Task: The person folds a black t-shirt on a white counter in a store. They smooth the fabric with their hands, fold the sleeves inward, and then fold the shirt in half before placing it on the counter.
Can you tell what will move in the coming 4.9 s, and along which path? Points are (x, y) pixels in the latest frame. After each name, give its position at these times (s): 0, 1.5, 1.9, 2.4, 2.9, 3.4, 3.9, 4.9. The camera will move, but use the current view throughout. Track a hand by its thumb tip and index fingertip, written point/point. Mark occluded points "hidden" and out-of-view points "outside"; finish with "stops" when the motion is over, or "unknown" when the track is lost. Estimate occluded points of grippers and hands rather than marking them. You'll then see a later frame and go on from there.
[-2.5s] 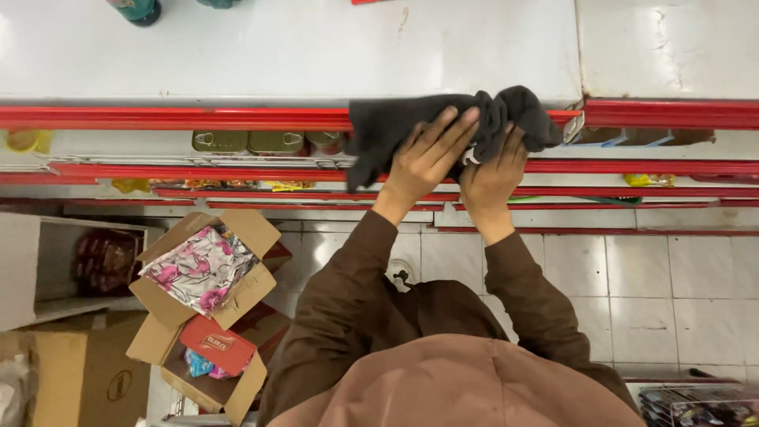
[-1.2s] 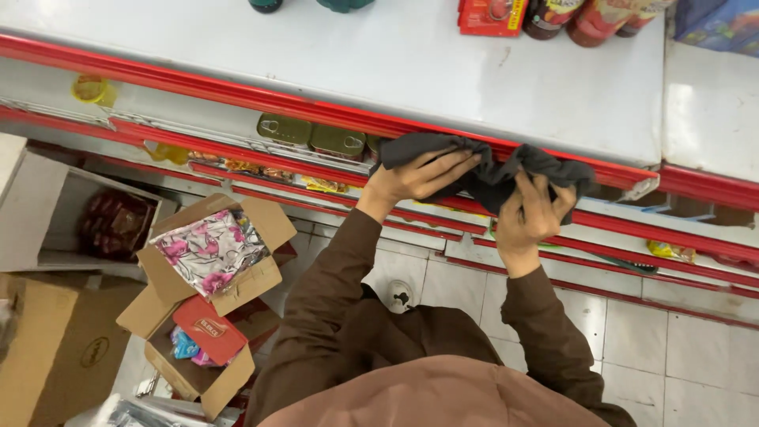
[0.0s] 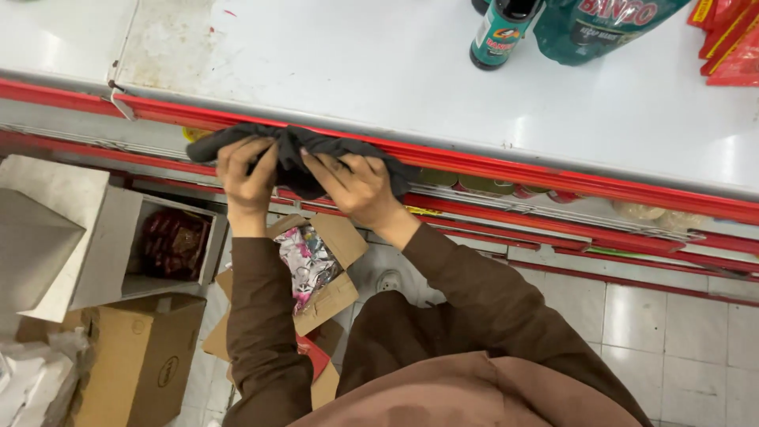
black Adidas t-shirt: (296, 158) (345, 169) (596, 162) (627, 162) (708, 167) (693, 160) (697, 157) (714, 166)
left hand: (280, 145)/(285, 148) (299, 151)/(316, 147) (576, 161)/(579, 117) (613, 161)/(614, 116) (633, 154)/(635, 113) (621, 145)/(612, 103) (626, 134)/(619, 91) (652, 136)/(646, 89)
right hand: (323, 170)/(307, 154) (425, 178)/(399, 170) (689, 181)/(683, 149) (692, 167)/(711, 134) outside outside outside outside

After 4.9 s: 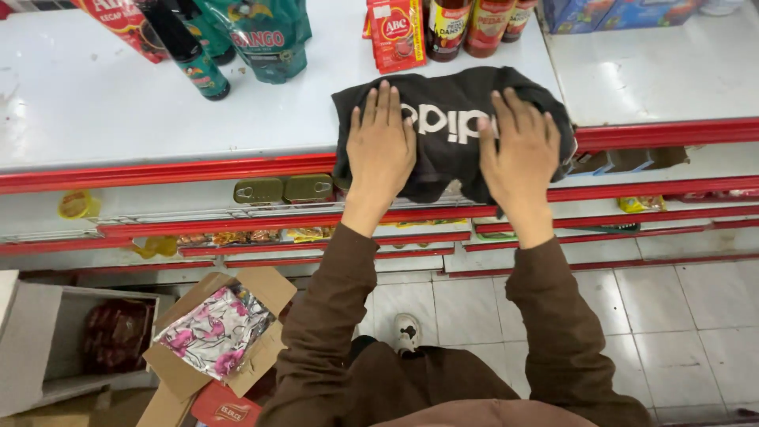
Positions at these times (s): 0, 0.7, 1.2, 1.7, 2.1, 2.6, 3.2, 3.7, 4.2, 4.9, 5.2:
black Adidas t-shirt: (451, 133) (435, 134) (375, 145) (245, 171) (154, 175) (131, 151) (142, 144) (138, 125) (138, 126) (149, 136) (144, 130)
left hand: (406, 121)/(389, 89) (408, 123)/(396, 90) (343, 140)/(340, 113) (211, 160)/(210, 141) (92, 164)/(94, 144) (68, 119)/(58, 102) (106, 118)/(77, 92) (104, 101)/(64, 81) (104, 101)/(69, 78) (116, 106)/(80, 83) (109, 103)/(75, 84)
right hand: (475, 122)/(491, 94) (459, 130)/(465, 111) (396, 142)/(401, 116) (250, 172)/(256, 141) (155, 179)/(155, 147) (108, 135)/(118, 102) (109, 131)/(114, 90) (105, 112)/(105, 76) (104, 111)/(110, 77) (114, 117)/(120, 82) (112, 113)/(116, 79)

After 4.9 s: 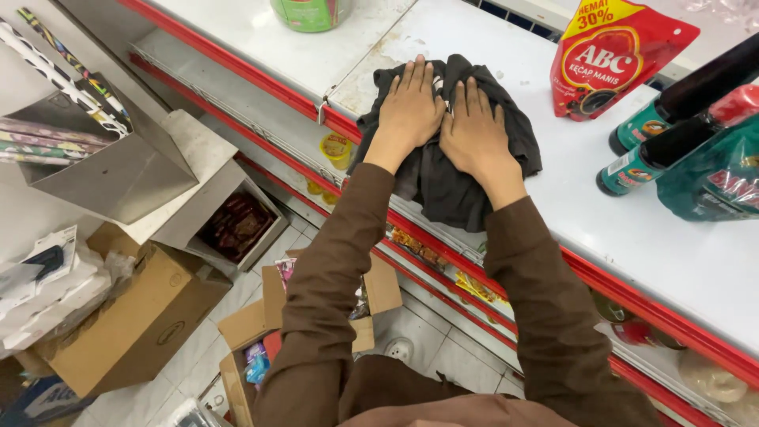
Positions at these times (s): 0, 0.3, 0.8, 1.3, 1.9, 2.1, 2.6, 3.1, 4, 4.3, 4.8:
black Adidas t-shirt: (444, 136) (444, 130) (437, 142) (447, 151) (442, 114) (448, 146) (441, 117) (451, 156) (455, 155) (439, 142) (447, 136)
left hand: (438, 97)/(424, 63) (437, 93)/(422, 62) (434, 103)/(425, 69) (437, 118)/(422, 86) (434, 80)/(414, 48) (433, 117)/(416, 84) (432, 81)/(426, 49) (433, 136)/(427, 100) (437, 136)/(425, 99) (428, 108)/(423, 69) (431, 105)/(419, 70)
right hand: (445, 114)/(464, 85) (446, 109)/(465, 82) (440, 121)/(462, 93) (446, 135)/(462, 103) (442, 96)/(459, 66) (445, 134)/(457, 100) (442, 99)/(456, 70) (447, 151)/(457, 116) (448, 153)/(465, 119) (434, 127)/(456, 96) (442, 122)/(458, 90)

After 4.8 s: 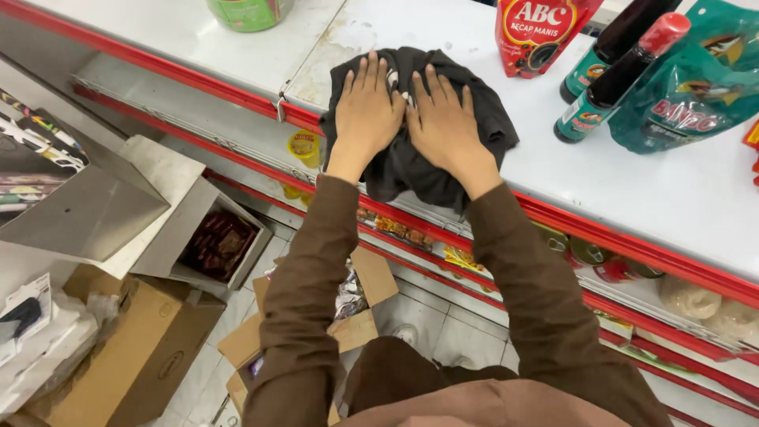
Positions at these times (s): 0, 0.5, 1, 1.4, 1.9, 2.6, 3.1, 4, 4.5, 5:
black Adidas t-shirt: (415, 125) (374, 125) (383, 112) (397, 141) (396, 114) (406, 106) (430, 151) (446, 182) (495, 197) (556, 220)
left hand: (395, 96)/(377, 63) (351, 95)/(343, 62) (361, 82)/(336, 54) (376, 108)/(349, 74) (375, 79)/(349, 44) (396, 65)/(385, 30) (417, 133)/(410, 91) (441, 163)/(444, 129) (486, 182)/(491, 148) (552, 215)/(551, 175)
right hand: (408, 112)/(418, 78) (361, 112)/(378, 79) (375, 99)/(381, 67) (391, 131)/(396, 97) (389, 98)/(395, 67) (405, 84)/(411, 57) (429, 149)/(435, 116) (448, 189)/(451, 166) (493, 207)/(505, 184) (551, 233)/(576, 204)

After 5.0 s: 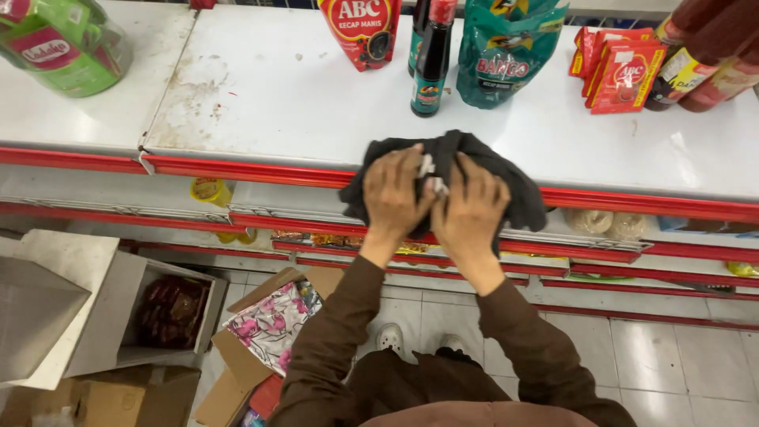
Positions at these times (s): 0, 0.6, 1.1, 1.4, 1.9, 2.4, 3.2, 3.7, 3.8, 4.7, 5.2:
black Adidas t-shirt: (441, 181) (563, 193) (581, 180) (552, 182) (641, 214) (544, 312) (543, 347) (618, 359) (645, 357) (750, 348) outside
left hand: (436, 177)/(422, 143) (563, 190)/(557, 165) (569, 178)/(559, 147) (540, 178)/(531, 148) (630, 229)/(649, 200) (537, 301)/(519, 279) (523, 297)/(522, 284) (584, 315)/(591, 302) (601, 328)/(604, 310) (661, 362)/(675, 325) outside
right hand: (443, 194)/(451, 161) (563, 204)/(579, 173) (578, 188)/(602, 152) (551, 187)/(558, 158) (666, 231)/(667, 213) (576, 305)/(588, 297) (569, 330)/(563, 308) (674, 366)/(646, 320) (698, 372)/(682, 331) outside outside

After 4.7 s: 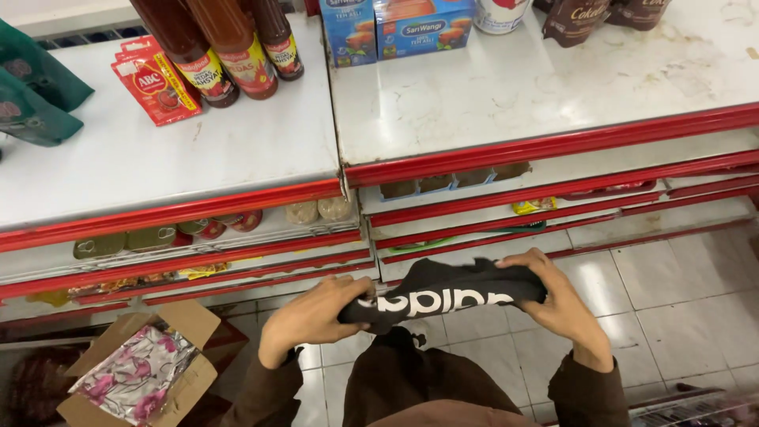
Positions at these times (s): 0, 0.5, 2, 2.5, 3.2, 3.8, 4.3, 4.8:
black Adidas t-shirt: (445, 294) (440, 159) (451, 122) (492, 120) (434, 129) (521, 137) (493, 137) (477, 124)
left hand: (357, 329)/(374, 290) (370, 142)/(367, 104) (426, 120)/(412, 78) (472, 118)/(460, 76) (388, 111)/(382, 83) (503, 129)/(513, 94) (467, 130)/(437, 97) (445, 106)/(417, 78)
right hand: (519, 300)/(498, 267) (504, 134)/(494, 98) (435, 91)/(438, 61) (481, 72)/(500, 40) (438, 107)/(461, 66) (517, 128)/(534, 93) (520, 126)/(529, 84) (491, 112)/(490, 72)

